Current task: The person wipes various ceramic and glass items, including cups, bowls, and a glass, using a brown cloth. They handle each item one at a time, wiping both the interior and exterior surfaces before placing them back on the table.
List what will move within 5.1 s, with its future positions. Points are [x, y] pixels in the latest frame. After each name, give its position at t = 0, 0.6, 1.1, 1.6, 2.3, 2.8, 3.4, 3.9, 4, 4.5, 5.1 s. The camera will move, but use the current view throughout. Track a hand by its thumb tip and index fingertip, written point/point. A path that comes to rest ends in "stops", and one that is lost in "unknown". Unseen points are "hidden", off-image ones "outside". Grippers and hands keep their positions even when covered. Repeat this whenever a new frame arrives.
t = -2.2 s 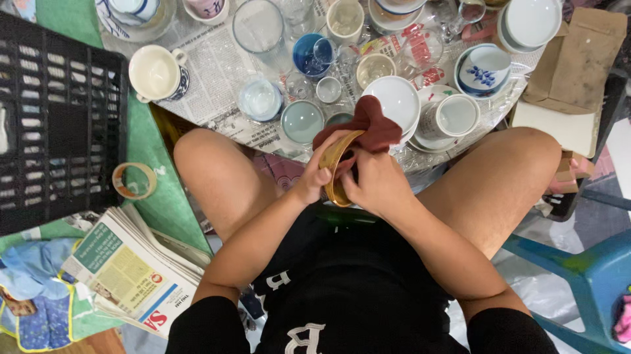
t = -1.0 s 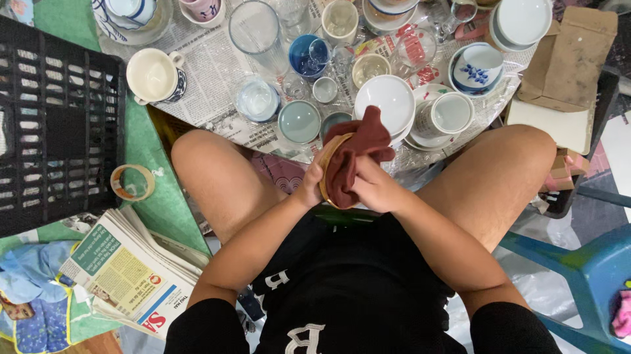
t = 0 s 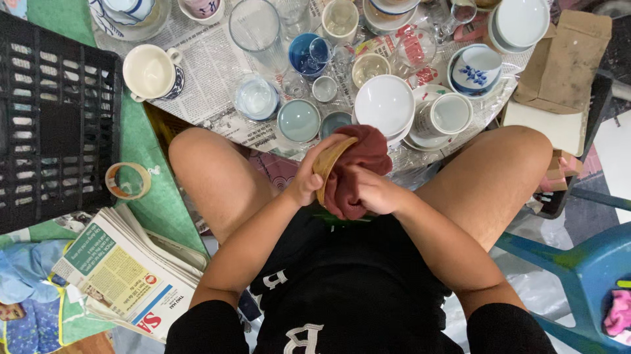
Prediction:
mustard-yellow ceramic bowl: [329, 166] [336, 168] [334, 164] [319, 165] [337, 163] [336, 165] [332, 161] [337, 146] [336, 148] [330, 164] [308, 144]
reddish-brown cloth: [357, 162] [362, 137] [366, 139] [346, 121] [356, 134] [355, 123] [382, 147] [392, 140] [385, 138] [387, 144] [364, 166]
left hand: [316, 180]/[353, 137] [320, 169]/[350, 130] [338, 175]/[350, 134] [284, 154]/[330, 126] [336, 186]/[318, 155] [341, 172]/[342, 158] [323, 159]/[329, 155] [317, 151]/[317, 150] [318, 153]/[329, 148] [334, 158]/[320, 146] [295, 134]/[309, 118]
right hand: [346, 189]/[328, 185] [346, 171]/[339, 165] [344, 188]/[339, 183] [356, 160]/[349, 155] [368, 136]/[371, 126] [336, 167]/[343, 134] [334, 156]/[346, 130] [348, 159]/[358, 124] [345, 156]/[352, 130] [335, 141]/[344, 115] [317, 164]/[328, 138]

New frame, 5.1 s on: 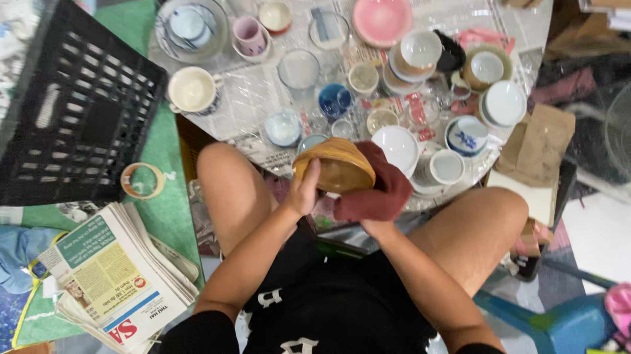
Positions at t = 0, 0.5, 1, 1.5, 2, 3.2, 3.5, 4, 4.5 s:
mustard-yellow ceramic bowl: [335, 166] [190, 112] [164, 89] [163, 88] [172, 74] stops
reddish-brown cloth: [383, 190] [328, 220] [264, 215] [283, 209] [289, 192] [357, 216] [327, 208] [352, 201] [389, 173]
tall clear ribbed glass: [300, 77] [300, 77] [300, 77] [300, 77] [300, 77] [332, 187] [332, 176] [337, 173] [337, 164]
left hand: [316, 161]/[329, 149] [193, 131]/[211, 147] [167, 99]/[184, 123] [162, 96]/[187, 126] [272, 110]/[254, 71] [300, 198]/[336, 127] [305, 206]/[349, 148] [337, 192]/[351, 151] [338, 173]/[334, 133]
right hand: [341, 183]/[354, 162] [301, 233]/[290, 207] [245, 241]/[242, 193] [270, 230]/[276, 180] [268, 217]/[260, 179] [321, 200]/[333, 156] [347, 212]/[332, 167] [337, 213]/[352, 161] [386, 170]/[383, 157]

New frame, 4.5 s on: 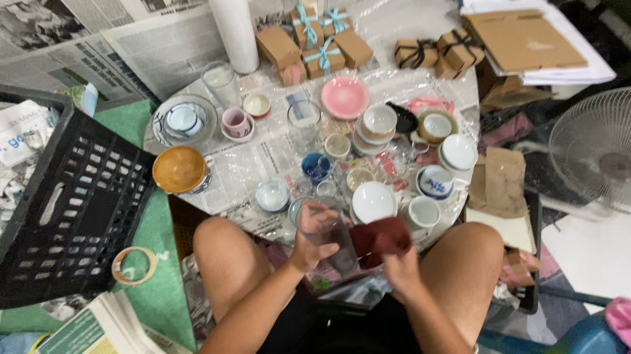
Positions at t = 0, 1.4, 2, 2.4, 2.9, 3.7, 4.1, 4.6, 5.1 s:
reddish-brown cloth: [381, 239] [354, 268] [339, 253] [328, 262] [341, 252] [308, 243] [344, 257] [337, 312] [355, 270]
tall clear ribbed glass: [329, 234] [349, 249] [350, 261] [338, 261] [340, 252] [305, 230] [333, 247] [339, 271] [329, 249]
left hand: [337, 247]/[326, 209] [356, 264]/[355, 233] [348, 284]/[361, 250] [349, 291]/[363, 269] [355, 257]/[354, 235] [320, 250]/[327, 213] [347, 273]/[339, 223] [317, 279]/[343, 222] [342, 253]/[332, 208]
right hand: [378, 237]/[373, 225] [369, 272]/[353, 270] [358, 266]/[354, 253] [328, 286]/[312, 244] [343, 276]/[353, 220] [329, 290]/[351, 228] [319, 291]/[348, 225] [362, 318]/[337, 274] [333, 289]/[337, 243]

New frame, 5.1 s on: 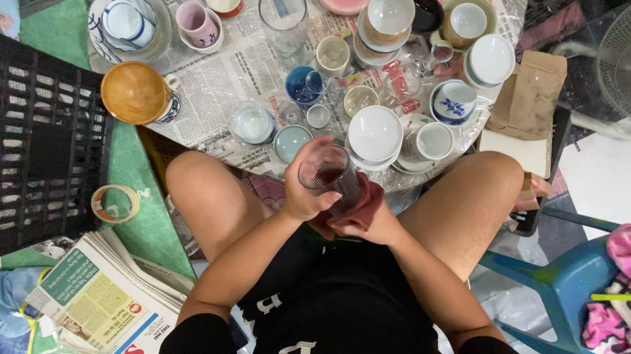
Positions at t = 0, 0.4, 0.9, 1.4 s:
reddish-brown cloth: [357, 206] [344, 233] [337, 231] [364, 200]
tall clear ribbed glass: [330, 179] [328, 199] [326, 189] [326, 178]
left hand: [340, 196]/[330, 138] [306, 221]/[352, 151] [320, 208]/[347, 155] [344, 206]/[333, 143]
right hand: [332, 228]/[337, 177] [345, 247]/[334, 189] [338, 246]/[326, 199] [326, 213]/[335, 175]

